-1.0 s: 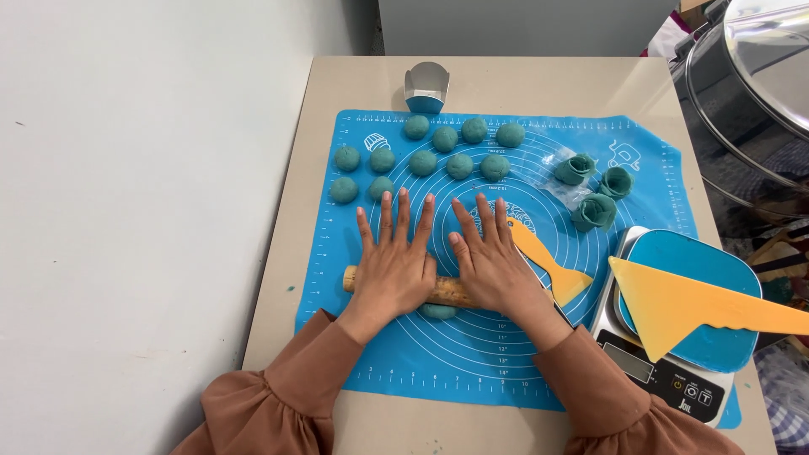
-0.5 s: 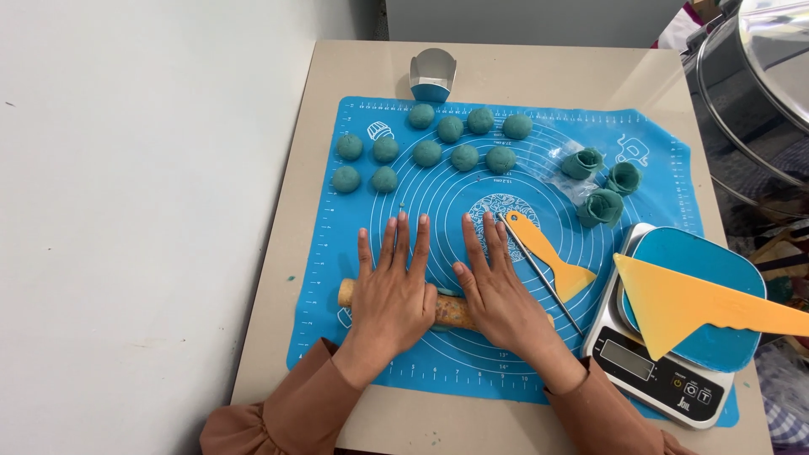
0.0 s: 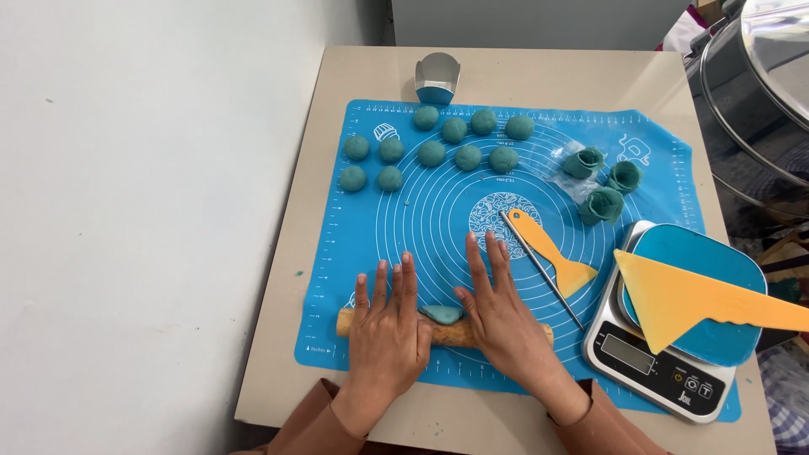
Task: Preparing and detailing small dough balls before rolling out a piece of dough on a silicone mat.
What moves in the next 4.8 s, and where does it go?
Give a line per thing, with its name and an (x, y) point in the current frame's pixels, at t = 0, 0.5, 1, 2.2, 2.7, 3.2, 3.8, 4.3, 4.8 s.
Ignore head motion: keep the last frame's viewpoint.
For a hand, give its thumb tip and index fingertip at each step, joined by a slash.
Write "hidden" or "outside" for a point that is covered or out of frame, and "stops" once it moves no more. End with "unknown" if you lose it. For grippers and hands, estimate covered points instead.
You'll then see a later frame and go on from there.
wooden rolling pin: (445, 331) (442, 351) (442, 374) (452, 302) (452, 332) (449, 367) (450, 339) (452, 300) (457, 267)
flattened teal dough piece: (441, 316) (438, 322) (451, 308) (454, 311) (455, 313) (454, 324) (455, 321) (458, 319) (454, 309)
left hand: (419, 318)/(408, 259) (414, 349)/(404, 296) (418, 389)/(426, 357) (434, 265)/(431, 217) (429, 306)/(428, 248) (419, 365)/(410, 311) (423, 347)/(438, 317) (459, 296)/(445, 237) (459, 230)/(458, 181)
right hand: (457, 294)/(471, 237) (442, 341)/(440, 279) (460, 299)/(478, 302) (457, 227)/(458, 193) (469, 275)/(476, 227) (468, 336)/(480, 282) (485, 313)/(493, 263) (458, 249)/(474, 197) (475, 187)/(491, 139)

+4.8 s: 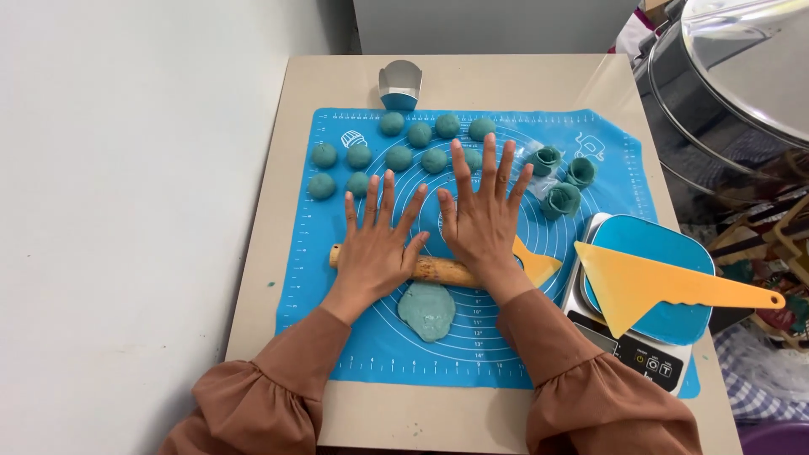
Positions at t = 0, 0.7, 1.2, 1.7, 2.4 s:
wooden rolling pin: (427, 269) (412, 332) (394, 313) (379, 308) (375, 290)
flattened teal dough piece: (427, 311) (418, 314) (418, 315) (410, 314) (416, 307)
left hand: (428, 232)/(424, 185) (400, 364)/(396, 322) (402, 363)/(378, 313) (389, 349)/(349, 297) (360, 317)/(350, 288)
right hand: (440, 190)/(452, 143) (405, 264)/(397, 215) (342, 253)/(341, 199) (307, 244)/(298, 193) (376, 203)/(371, 179)

